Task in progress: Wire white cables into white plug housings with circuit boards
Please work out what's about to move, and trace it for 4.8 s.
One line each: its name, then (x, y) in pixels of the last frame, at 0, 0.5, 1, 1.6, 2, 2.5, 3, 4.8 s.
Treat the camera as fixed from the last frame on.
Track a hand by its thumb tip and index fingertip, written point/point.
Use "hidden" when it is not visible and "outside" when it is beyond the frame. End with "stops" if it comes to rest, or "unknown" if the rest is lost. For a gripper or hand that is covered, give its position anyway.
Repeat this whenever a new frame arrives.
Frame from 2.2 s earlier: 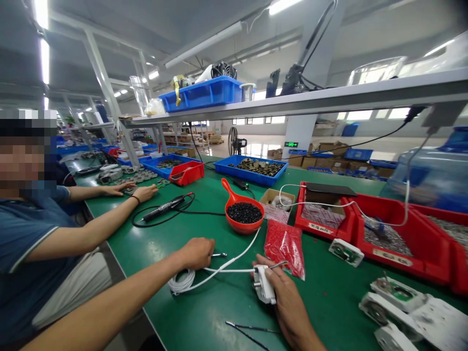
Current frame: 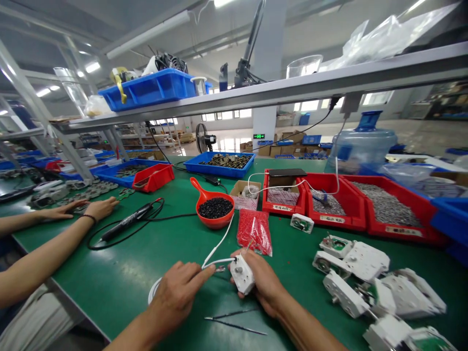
white plug housing with circuit board: (242, 274) (238, 273) (238, 278) (231, 291) (235, 281) (235, 276) (234, 273) (242, 264)
small silver wrench: (217, 270) (221, 264) (221, 265) (220, 276) (216, 263) (219, 270) (221, 268) (196, 264)
left hand: (201, 273)/(216, 264) (218, 264)/(217, 273) (220, 267)/(217, 276) (216, 275)/(211, 276) (212, 260)/(209, 269) (223, 267)/(219, 284) (228, 269)/(225, 290) (194, 264)/(199, 264)
right hand: (239, 249)/(232, 256) (244, 250)/(233, 256) (243, 252)/(230, 258) (227, 267)/(226, 286) (236, 254)/(226, 263) (242, 254)/(230, 260) (243, 259)/(230, 255) (232, 273)/(232, 250)

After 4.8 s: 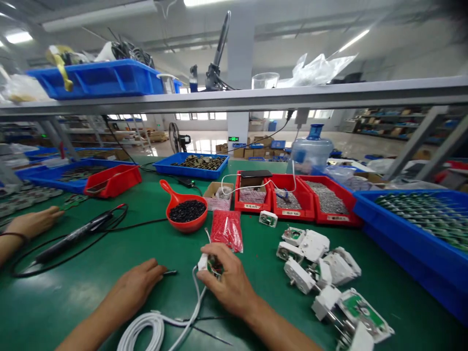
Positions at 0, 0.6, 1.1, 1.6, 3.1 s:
white plug housing with circuit board: (210, 264) (202, 281) outside hidden hidden
coiled white cable: (141, 335) (138, 345) hidden hidden hidden
left hand: (161, 274)/(167, 273) (143, 323)/(157, 308) outside/(16, 288) unknown
right hand: (200, 275)/(200, 252) (193, 297)/(196, 260) outside/(205, 288) unknown

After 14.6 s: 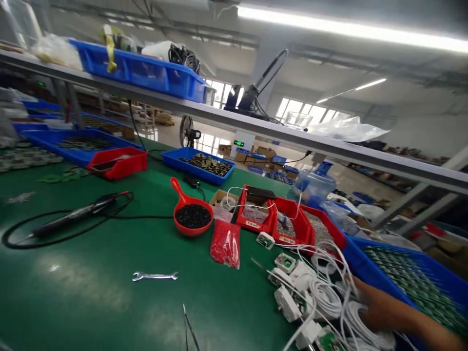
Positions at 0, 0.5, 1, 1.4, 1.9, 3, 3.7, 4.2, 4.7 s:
black tweezers: (189, 329) (197, 341) (175, 336) (186, 298) (186, 298) (199, 302) (203, 317) (205, 336) (202, 342)
white plug housing with circuit board: (265, 240) (265, 240) (265, 240) (265, 240) (264, 239) (229, 309) (233, 311) (226, 320) outside

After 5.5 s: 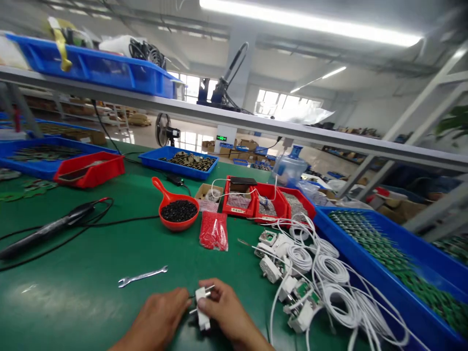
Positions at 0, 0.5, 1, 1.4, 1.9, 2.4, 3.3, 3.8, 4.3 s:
black tweezers: (190, 300) (192, 293) (194, 286) (196, 282) (193, 278) (195, 279) (182, 284) (182, 284) hidden
white plug housing with circuit board: (203, 307) (205, 302) (211, 304) (208, 282) stops
coiled white cable: hidden hidden (335, 269) (335, 269) (334, 270) (353, 232) (120, 275) (106, 256) (110, 249)
right hand: (201, 304)/(200, 286) (204, 301)/(203, 285) (210, 314)/(207, 284) (242, 280)/(244, 259) (335, 279)/(335, 272) (375, 245)/(343, 229) (217, 255)/(211, 260) (191, 248)/(188, 249) (189, 224)/(192, 225)

